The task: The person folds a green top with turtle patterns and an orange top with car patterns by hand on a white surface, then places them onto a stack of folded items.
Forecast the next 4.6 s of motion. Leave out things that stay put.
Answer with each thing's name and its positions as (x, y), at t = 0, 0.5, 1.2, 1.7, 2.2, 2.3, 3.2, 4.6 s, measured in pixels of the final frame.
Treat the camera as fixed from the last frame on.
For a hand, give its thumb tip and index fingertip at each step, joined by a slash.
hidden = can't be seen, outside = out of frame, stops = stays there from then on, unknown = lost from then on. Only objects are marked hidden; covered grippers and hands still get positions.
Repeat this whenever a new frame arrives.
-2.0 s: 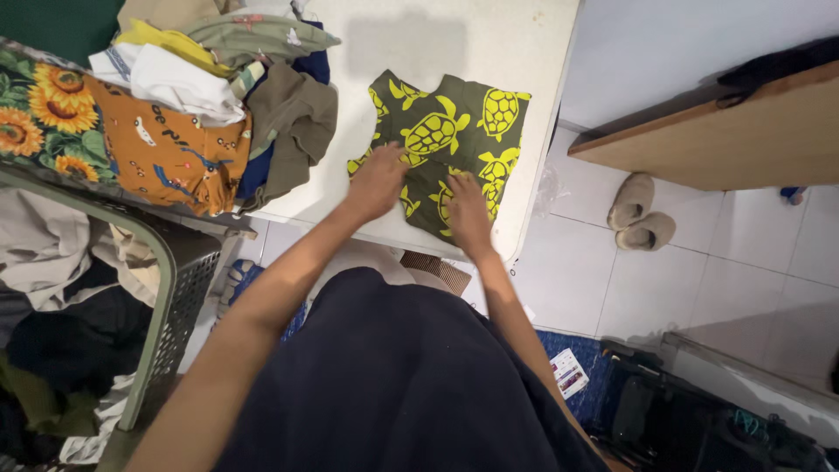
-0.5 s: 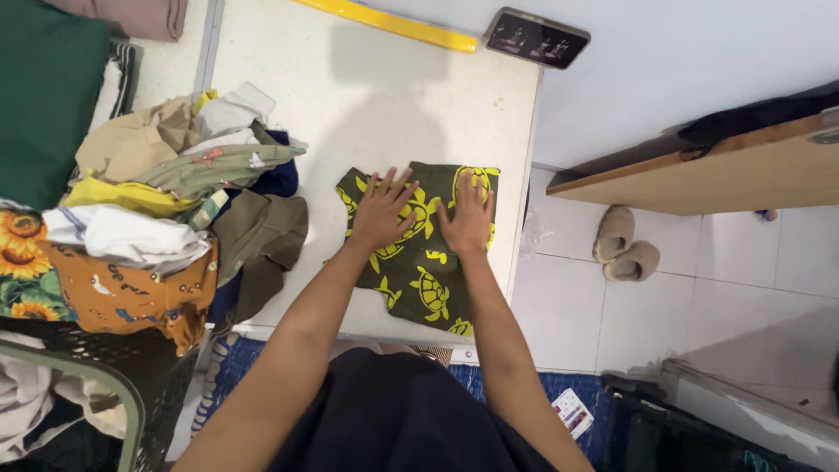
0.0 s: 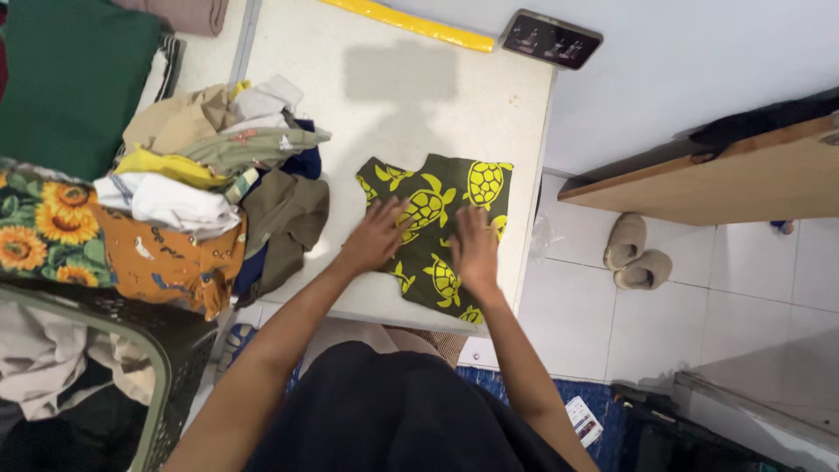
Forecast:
green top with yellow turtles: (435, 233) (434, 246) (436, 253) (435, 260) (430, 240) stops
left hand: (400, 241)/(411, 217) (372, 291)/(384, 264) (358, 278)/(367, 271) (348, 300)/(362, 289) (358, 254)/(355, 242) (358, 254)/(358, 242) (410, 275)/(419, 249) (380, 209)/(386, 200)
right hand: (454, 241)/(464, 213) (453, 325)/(465, 288) (463, 338)/(469, 300) (488, 342)/(471, 319) (488, 263)/(495, 264) (489, 260)/(496, 262) (427, 266)/(438, 238) (480, 211)/(480, 199)

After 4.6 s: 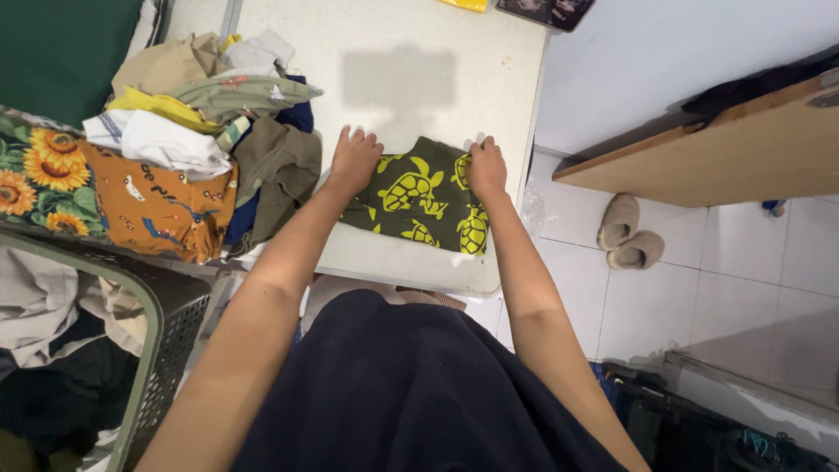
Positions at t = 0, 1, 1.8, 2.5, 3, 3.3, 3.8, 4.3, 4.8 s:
green top with yellow turtles: (419, 197) (418, 210) (409, 210) (406, 197) (422, 186) (425, 183) (422, 180) stops
left hand: (369, 158)/(375, 150) (371, 197)/(372, 178) (407, 229)/(409, 190) (395, 214)/(371, 170) (369, 216)/(369, 203) (359, 213)/(370, 211) (364, 220)/(380, 210) (394, 186)/(388, 182) (389, 183)/(382, 176)
right hand: (472, 165)/(472, 152) (468, 241)/(467, 225) (414, 218)/(428, 188) (411, 243)/(417, 213) (427, 215)/(441, 178) (368, 271)/(375, 204) (397, 238)/(396, 220) (416, 201)/(411, 197) (439, 206)/(446, 200)

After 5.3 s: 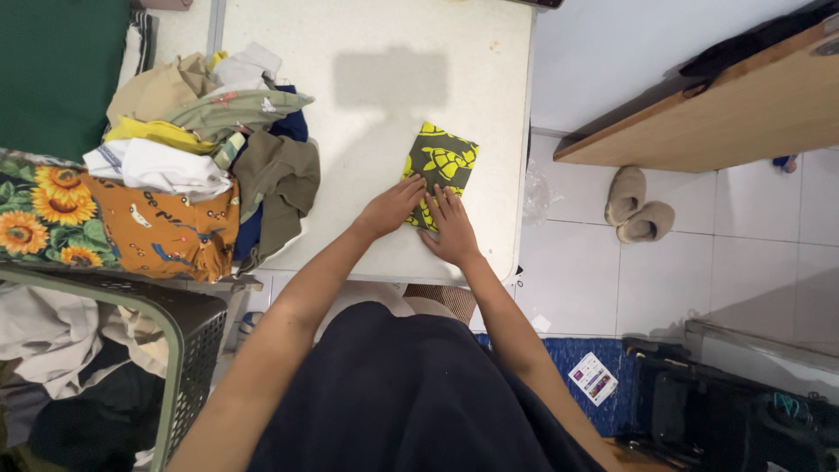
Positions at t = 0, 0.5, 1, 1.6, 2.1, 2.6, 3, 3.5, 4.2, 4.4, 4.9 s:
green top with yellow turtles: (440, 173) (435, 180) (426, 191) (427, 186) (421, 190) (361, 228) (278, 381) outside outside outside hidden
left hand: (416, 208)/(423, 187) (412, 220)/(417, 204) (411, 184)/(396, 188) (417, 201)/(423, 169) (392, 213)/(385, 193) (386, 232)/(374, 221) (271, 380)/(266, 365) outside outside outside unknown
right hand: (420, 232)/(428, 193) (449, 223)/(446, 205) (450, 178)/(453, 188) (420, 202)/(432, 168) (429, 210)/(428, 171) (377, 258)/(376, 220) (284, 384)/(266, 351) outside outside outside unknown

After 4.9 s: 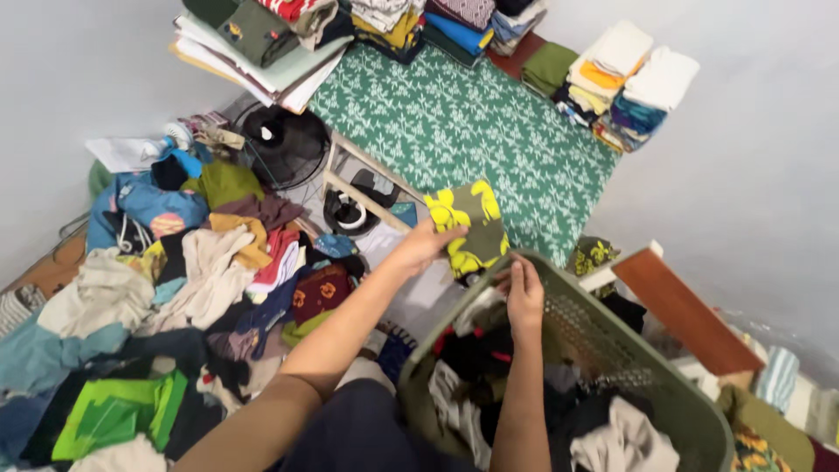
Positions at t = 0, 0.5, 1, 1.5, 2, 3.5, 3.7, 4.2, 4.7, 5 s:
green top with yellow turtles: (468, 227) (412, 44) outside outside outside hidden hidden hidden hidden hidden
left hand: (464, 229)/(468, 218) (408, 47)/(402, 35) outside outside outside (560, 344)/(569, 311) (603, 452)/(625, 416) outside outside outside
right hand: (515, 262)/(507, 254) (504, 278)/(513, 269) (498, 284)/(506, 277) (503, 275)/(505, 269) (509, 276)/(506, 270) outside outside outside outside outside

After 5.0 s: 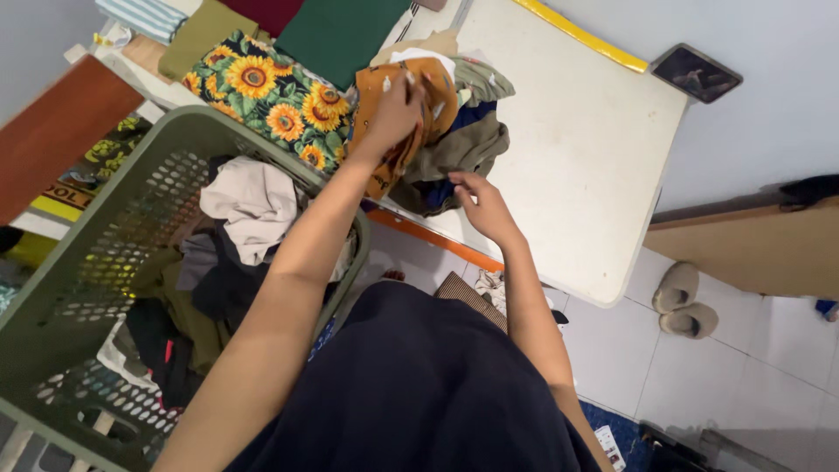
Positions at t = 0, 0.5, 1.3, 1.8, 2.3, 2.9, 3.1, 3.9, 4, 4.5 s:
orange car-print shorts: hidden (452, 140) (491, 120) (648, 100) (725, 171) (559, 161) stops
orange car-print top: (401, 115) (395, 116) (371, 132) (386, 131) (370, 135) stops
left hand: (422, 86)/(416, 80) (468, 113)/(471, 99) (430, 140)/(418, 113) (426, 138)/(432, 122) (448, 188)/(456, 171) (505, 196)/(517, 172) (515, 216)/(532, 189) (529, 204)/(532, 179) (532, 204)/(535, 177) (535, 206)/(540, 178)
right hand: (458, 189)/(451, 175) (452, 148)/(471, 131) (521, 87)/(508, 78) (697, 44)/(696, 69) (751, 123)/(752, 134) (563, 225)/(572, 195) (565, 244)/(582, 210) (535, 201)/(542, 176) (537, 206)/(545, 180) (582, 204)/(595, 181)

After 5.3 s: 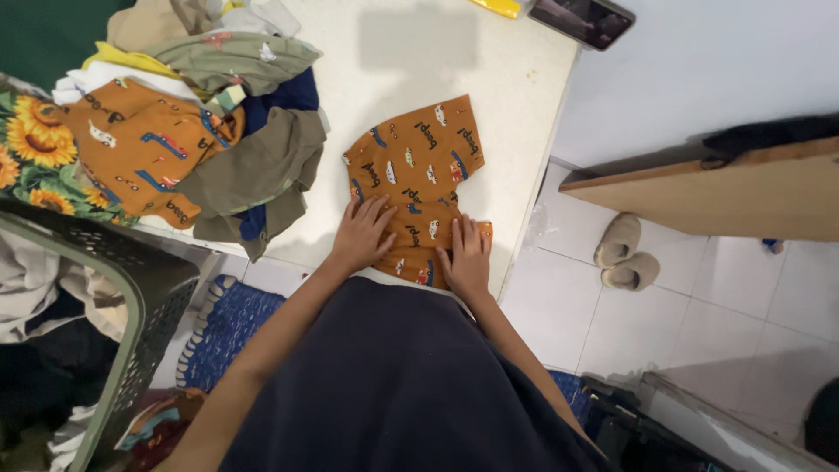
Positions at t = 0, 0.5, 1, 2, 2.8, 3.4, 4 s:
left hand: (392, 235)/(390, 207) (382, 197)/(382, 160) (371, 181)/(376, 150) (375, 178)/(380, 148) (366, 176)/(369, 147) (354, 145)/(357, 128) (361, 187)/(363, 175)
right hand: (439, 247)/(457, 219) (383, 174)/(382, 141) (467, 100)/(483, 73) (543, 59)/(583, 8) (441, 121)/(437, 98) (477, 94)/(472, 94) (502, 158)/(502, 149)

